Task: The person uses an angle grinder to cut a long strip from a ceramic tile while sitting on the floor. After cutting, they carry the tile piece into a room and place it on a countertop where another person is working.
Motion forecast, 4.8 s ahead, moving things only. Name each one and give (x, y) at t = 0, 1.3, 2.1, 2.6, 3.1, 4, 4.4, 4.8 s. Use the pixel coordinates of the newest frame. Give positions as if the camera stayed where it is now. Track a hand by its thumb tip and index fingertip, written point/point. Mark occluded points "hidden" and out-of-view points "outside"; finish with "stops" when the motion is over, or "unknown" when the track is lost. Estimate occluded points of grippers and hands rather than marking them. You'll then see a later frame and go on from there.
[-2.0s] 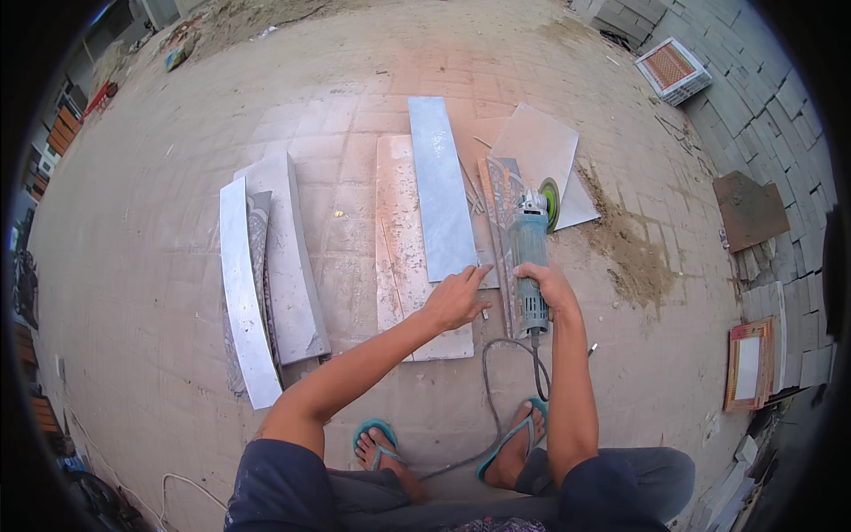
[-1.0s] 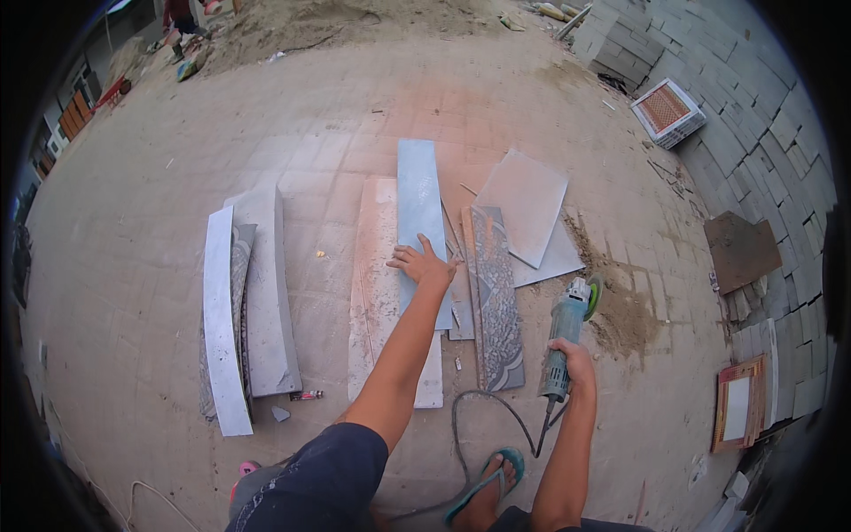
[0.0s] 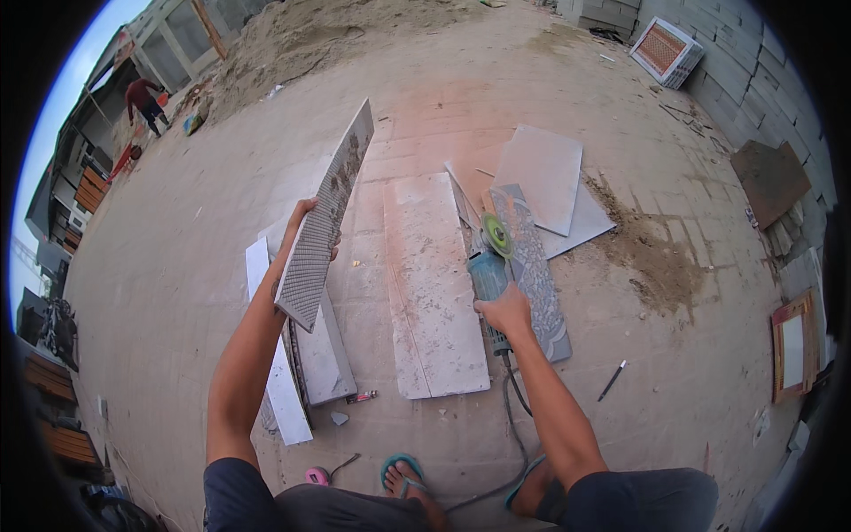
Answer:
teal angle grinder with green disc: (489, 277) (424, 252) (424, 252) (424, 252) hidden hidden hidden hidden
long blue-grey ceramic tile strip: (326, 213) (175, 297) hidden hidden hidden hidden hidden hidden
left hand: (314, 199)/(335, 218) (205, 416)/(183, 380) unknown
right hand: (479, 306)/(509, 289) (248, 322)/(290, 291) unknown

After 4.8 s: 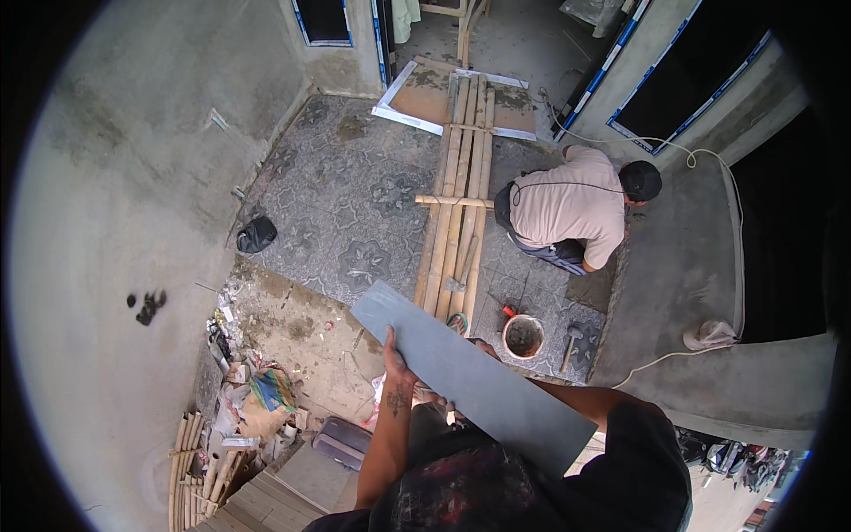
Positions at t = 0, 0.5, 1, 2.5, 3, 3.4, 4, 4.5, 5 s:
long blue-grey ceramic tile strip: (472, 378) (365, 99) (341, 38) (551, 11) (568, 29) (571, 10) outside outside outside
left hand: (389, 328)/(413, 323) (334, 107)/(347, 107) (300, 10)/(294, 27) (545, 3)/(544, 9) (504, 1)/(504, 1) outside outside outside outside
right hand: (465, 354)/(429, 385) (348, 120)/(362, 86) (471, 137)/(485, 139) (560, 13)/(564, 20) (573, 27)/(578, 35) (576, 8)/(581, 14) outside/(583, 3) outside outside

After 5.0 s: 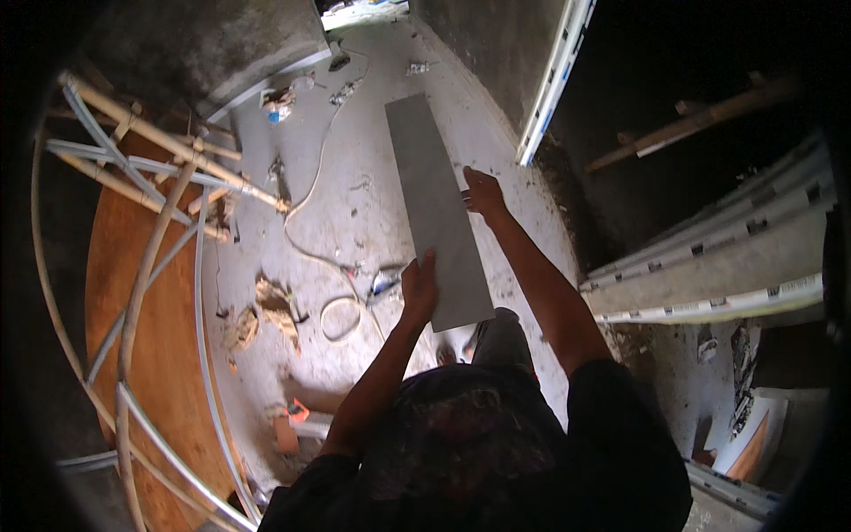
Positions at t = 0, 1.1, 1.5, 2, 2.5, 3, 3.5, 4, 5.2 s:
long blue-grey ceramic tile strip: (436, 206) (362, 44) (362, 14) outside outside outside outside outside outside
left hand: (436, 251)/(440, 257) (359, 44)/(357, 57) (357, 14)/(357, 21) outside outside outside outside outside outside
right hand: (472, 170)/(474, 174) (493, 130)/(492, 129) (459, 55)/(464, 57) (420, 5)/(421, 6) outside outside outside outside outside

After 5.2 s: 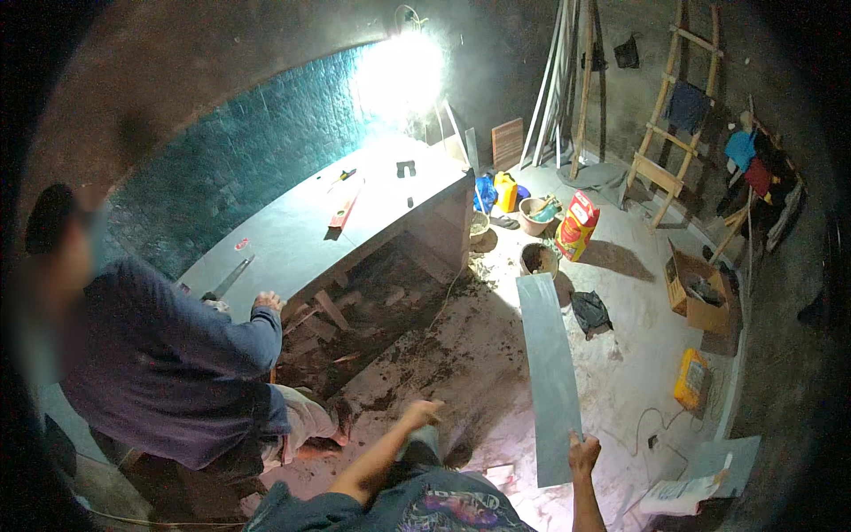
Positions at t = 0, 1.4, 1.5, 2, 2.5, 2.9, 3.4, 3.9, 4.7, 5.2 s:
long blue-grey ceramic tile strip: (552, 376) (447, 157) (445, 158) (439, 161) stops
left hand: (434, 420)/(435, 409) (484, 189)/(488, 195) (482, 187)/(485, 192) (474, 192)/(476, 195) (471, 197)/(469, 210) (469, 194)/(473, 197) (469, 196)/(474, 198) stops
right hand: (567, 429)/(571, 442) (473, 169)/(480, 175) (471, 169)/(477, 175) (465, 173)/(470, 178) (462, 173)/(468, 178) (461, 172)/(465, 173) (460, 172)/(464, 169) (459, 175)/(465, 169) (442, 166)/(441, 162) (442, 167)/(441, 162)

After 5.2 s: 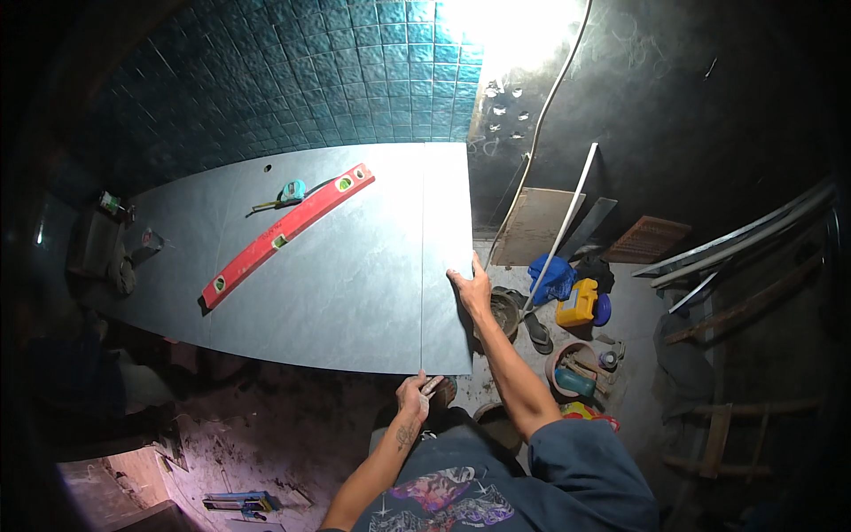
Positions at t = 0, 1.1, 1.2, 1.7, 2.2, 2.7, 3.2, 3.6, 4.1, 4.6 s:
long blue-grey ceramic tile strip: (447, 255) (437, 269) (435, 269) (442, 264) (431, 256) (429, 276) (432, 277) (444, 266) (450, 277) (444, 277)
left hand: (420, 370)/(424, 377) (425, 370)/(427, 377) (422, 368)/(426, 376) (417, 368)/(421, 377) (419, 366)/(422, 374) (434, 351)/(434, 366) (426, 354)/(430, 366) (417, 357)/(418, 365) stops
right hand: (450, 272)/(471, 252) (446, 273)/(464, 252) (445, 273)/(463, 251) (442, 276)/(465, 255) (439, 272)/(459, 259) (509, 297)/(517, 296) (491, 368)/(509, 364) (470, 374)/(484, 363) (461, 234)/(487, 194) (456, 231)/(478, 191)

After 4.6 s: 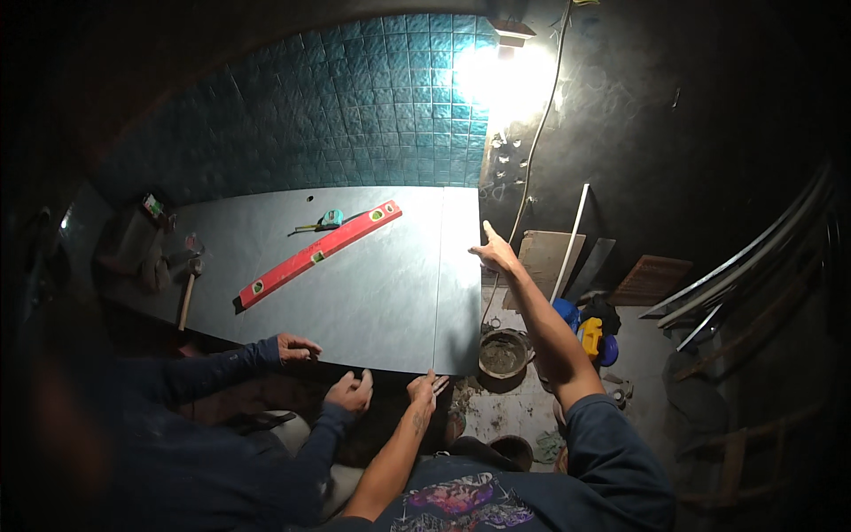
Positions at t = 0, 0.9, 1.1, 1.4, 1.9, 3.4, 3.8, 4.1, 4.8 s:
long blue-grey ceramic tile strip: (459, 279) hidden hidden hidden hidden (372, 205) stops
left hand: (431, 368)/(435, 374) (376, 490)/(367, 472) outside/(321, 529) outside outside (214, 370)/(219, 369) (220, 358)/(225, 357) (215, 357)/(220, 356) (194, 358)/(194, 357)
right hand: (470, 250)/(490, 220) (433, 481)/(428, 475) outside/(356, 530) outside unknown

